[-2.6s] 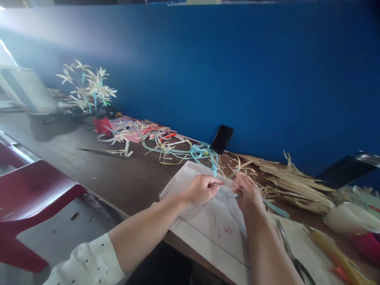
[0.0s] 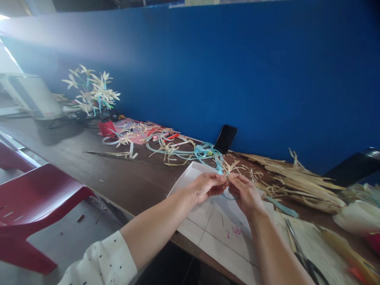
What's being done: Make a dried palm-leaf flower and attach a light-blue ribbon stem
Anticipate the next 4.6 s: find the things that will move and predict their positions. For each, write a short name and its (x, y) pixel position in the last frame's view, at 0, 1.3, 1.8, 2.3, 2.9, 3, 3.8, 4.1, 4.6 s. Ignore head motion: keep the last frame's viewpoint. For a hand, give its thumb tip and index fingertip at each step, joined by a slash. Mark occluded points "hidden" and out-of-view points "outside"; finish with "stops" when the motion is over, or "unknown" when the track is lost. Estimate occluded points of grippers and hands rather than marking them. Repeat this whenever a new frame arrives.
dried palm-leaf flower on a thin stem: (229, 169) (227, 169) (227, 169) (228, 169) (230, 169) (230, 168) (230, 168) (231, 167) (245, 166)
light-blue ribbon strip: (227, 196) (225, 193) (225, 193) (227, 193) (227, 194) (227, 193) (225, 192) (227, 191) (238, 191)
left hand: (228, 180)/(226, 181) (224, 176)/(222, 179) (224, 177)/(221, 179) (225, 177)/(223, 180) (226, 177)/(224, 180) (226, 177)/(224, 179) (226, 178)/(223, 179) (228, 178)/(225, 179) (241, 175)/(238, 176)
right hand: (231, 176)/(229, 178) (227, 176)/(227, 174) (227, 175)/(227, 176) (227, 175)/(227, 176) (228, 176)/(227, 175) (229, 176)/(227, 174) (228, 175)/(229, 176) (231, 176)/(229, 175) (244, 171)/(241, 172)

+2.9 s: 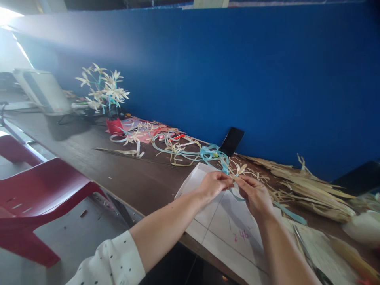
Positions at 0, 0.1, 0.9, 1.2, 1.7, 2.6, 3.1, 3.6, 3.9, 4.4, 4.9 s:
dried palm-leaf flower on a thin stem: (239, 172) (238, 171) (238, 171) (240, 170) (254, 169) (245, 170) (248, 169) stops
light-blue ribbon strip: (235, 196) (235, 196) (233, 195) (235, 194) (246, 194) (240, 184) (244, 194) (243, 189) (242, 185) stops
left hand: (235, 180)/(233, 183) (234, 180)/(232, 182) (235, 180)/(231, 182) (236, 181)/(234, 181) (250, 179)/(246, 179) (239, 178)/(237, 178) stops
right hand: (237, 179)/(235, 178) (237, 179)/(235, 177) (237, 178)/(237, 179) (240, 179)/(237, 178) (253, 175)/(250, 175) (245, 176)/(243, 176) (249, 178)/(245, 174) (249, 180)/(246, 176) (247, 178)/(245, 176) stops

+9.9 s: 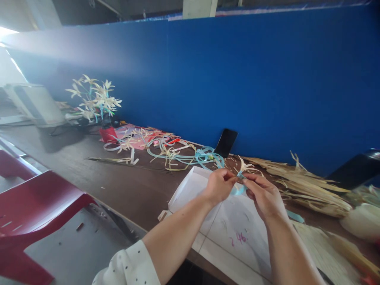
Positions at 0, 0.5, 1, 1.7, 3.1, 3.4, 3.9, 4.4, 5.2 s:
light-blue ribbon strip: (238, 190) (239, 191) (240, 191) (238, 184) (238, 185) (243, 184) (239, 184) (240, 185) (243, 183)
left hand: (236, 179)/(235, 181) (237, 178)/(235, 181) (235, 179)/(234, 181) (235, 180)/(234, 182) (239, 179)/(236, 182) (244, 181)/(241, 183) stops

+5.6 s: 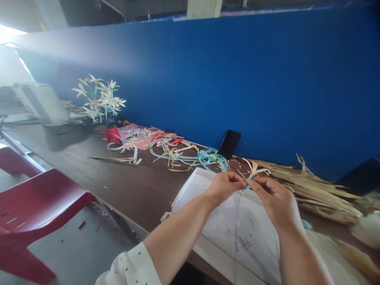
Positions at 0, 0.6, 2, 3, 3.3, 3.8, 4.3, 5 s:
dried palm-leaf flower on a thin stem: (253, 172) (256, 172) (255, 171) (258, 171) (265, 172) (263, 172) (261, 172) (258, 171)
light-blue ribbon strip: (248, 187) (248, 188) (245, 191) (252, 186) (259, 187) (259, 181) (258, 181) (255, 181)
left hand: (249, 185)/(243, 185) (251, 184)/(245, 186) (254, 185)/(249, 186) (252, 181)/(248, 185) (259, 186)/(256, 184) (261, 185)/(257, 188) (263, 185)/(256, 188) (261, 179)/(253, 184)
right hand: (250, 181)/(250, 181) (253, 181)/(253, 182) (254, 180)/(253, 182) (254, 178)/(255, 181) (261, 178)/(259, 180) (257, 179)/(255, 181) (256, 179)/(256, 181) (259, 179)/(257, 177)

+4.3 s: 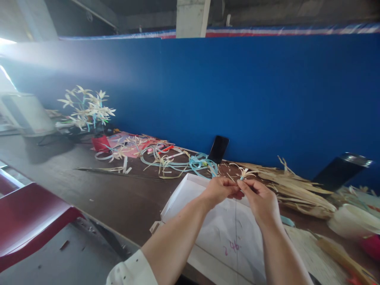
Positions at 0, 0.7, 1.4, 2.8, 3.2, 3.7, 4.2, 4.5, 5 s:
light-blue ribbon strip: (242, 183) (239, 184) (239, 184) (237, 190) (238, 192) (239, 191) (237, 195) stops
left hand: (245, 187)/(240, 190) (243, 182)/(238, 187) (238, 183)/(235, 186) (238, 184)/(237, 186) (239, 184)/(237, 185) (241, 187)/(237, 187) (238, 187)/(234, 188) (237, 185)/(232, 186) (233, 184)/(231, 185)

